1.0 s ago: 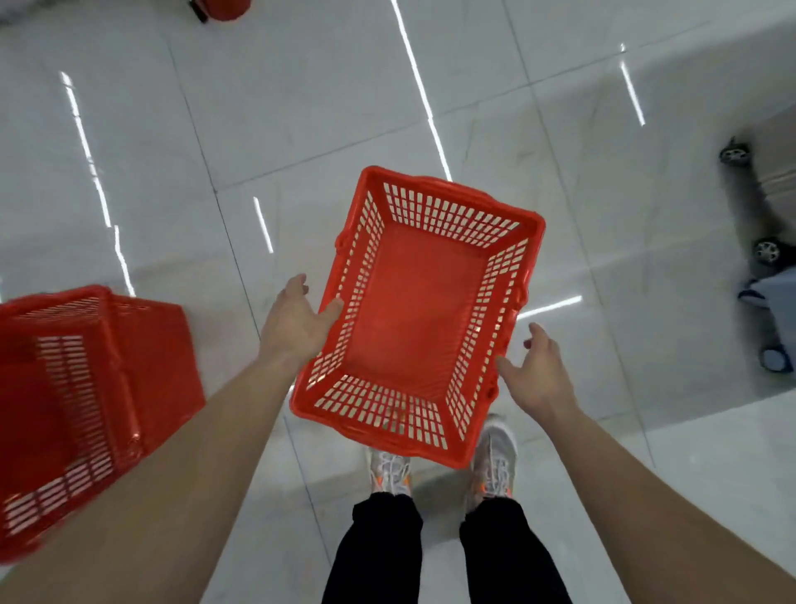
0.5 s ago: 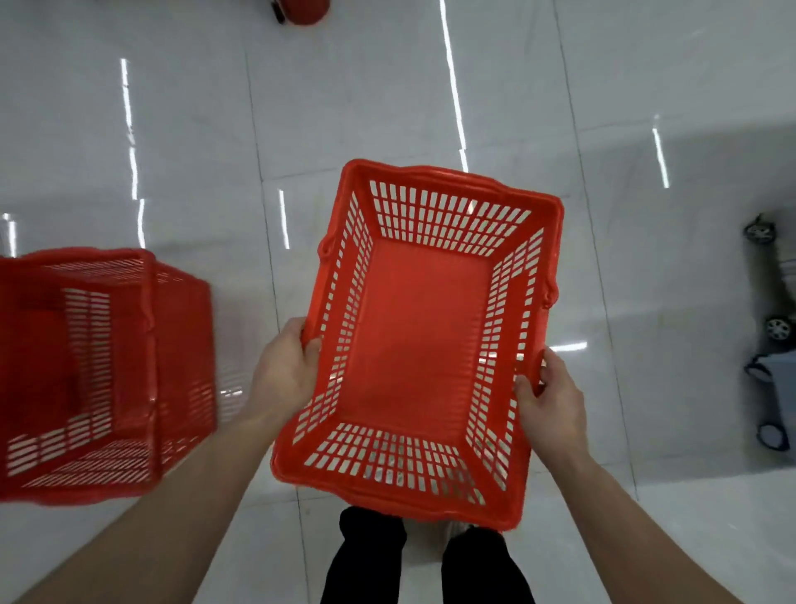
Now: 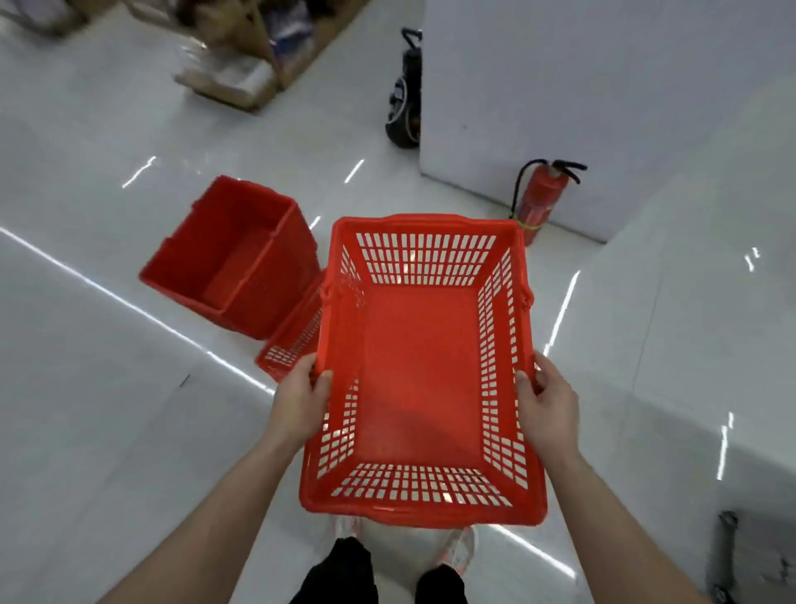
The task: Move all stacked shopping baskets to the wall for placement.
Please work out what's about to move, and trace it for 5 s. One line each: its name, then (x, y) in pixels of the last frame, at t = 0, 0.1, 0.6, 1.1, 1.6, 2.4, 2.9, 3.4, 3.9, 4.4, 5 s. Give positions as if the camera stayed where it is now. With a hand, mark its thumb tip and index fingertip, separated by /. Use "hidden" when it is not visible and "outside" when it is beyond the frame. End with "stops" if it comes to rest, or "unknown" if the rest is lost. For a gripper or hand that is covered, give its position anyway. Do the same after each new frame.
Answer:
red plastic shopping basket: (423, 370) (384, 365) (194, 318) (182, 251) (210, 239) (233, 258) (228, 251) (228, 251) (228, 251) (228, 251) hidden
red plastic shopping basket: (296, 339) (296, 339) (296, 339) (296, 339) (296, 339) (296, 339) (296, 339) (296, 339) (347, 361) (351, 297) (232, 218)
left hand: (328, 370)/(332, 361) (256, 375)/(260, 362) outside outside (60, 166)/(63, 162) (140, 204)/(148, 192) (225, 255)/(235, 240) (293, 309)/(286, 294) (292, 320)/(292, 318) (260, 239)/(261, 238) (76, 140)/(82, 143)
right hand: (520, 369)/(521, 349) (466, 352)/(465, 331) (162, 292)/(178, 263) (162, 205)/(175, 189) (195, 199)/(214, 196) (206, 238)/(229, 242) (279, 306)/(307, 313) (347, 348)/(372, 351) (354, 363)/(358, 364) (352, 281)/(356, 281) (198, 187)/(209, 188)

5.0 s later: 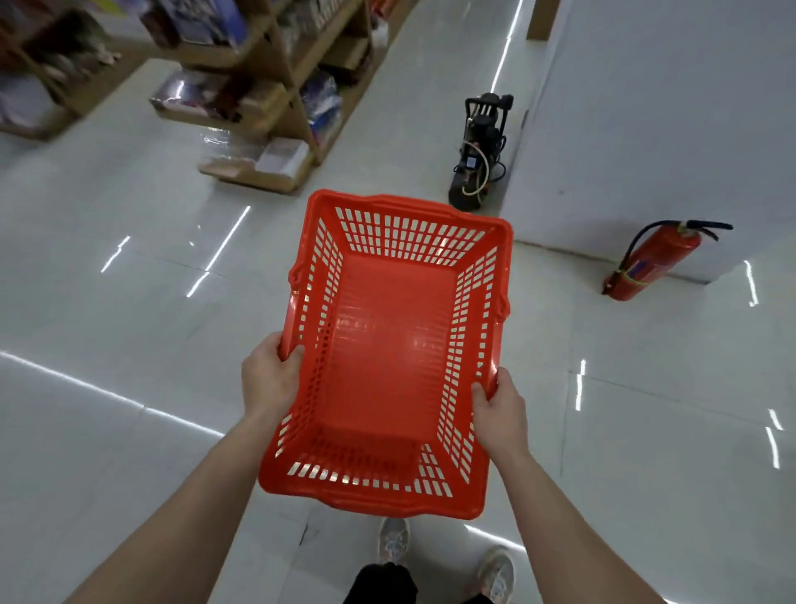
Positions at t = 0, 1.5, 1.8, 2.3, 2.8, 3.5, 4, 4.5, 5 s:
red plastic shopping basket: (389, 352) (369, 384) (392, 376) (445, 366) (450, 365) (478, 314) (524, 257) (561, 212) (580, 198)
stack of red shopping baskets: hidden (375, 387) (398, 379) (448, 372) (453, 367) (479, 329) (513, 284) (543, 247) (556, 234)
left hand: (301, 341)/(300, 339) (290, 426)/(293, 406) (351, 447)/(345, 421) (402, 426)/(403, 418) (378, 387)/(358, 358) (414, 331)/(394, 307) (463, 271)/(444, 251) (504, 225)/(484, 207) (529, 217)/(505, 203)
right hand: (476, 377)/(478, 371) (401, 451)/(426, 444) (459, 413)/(483, 401) (488, 448)/(519, 445) (468, 437)/(524, 429) (499, 378)/(550, 371) (544, 311)/(592, 302) (583, 260)/(627, 250) (611, 244)/(651, 227)

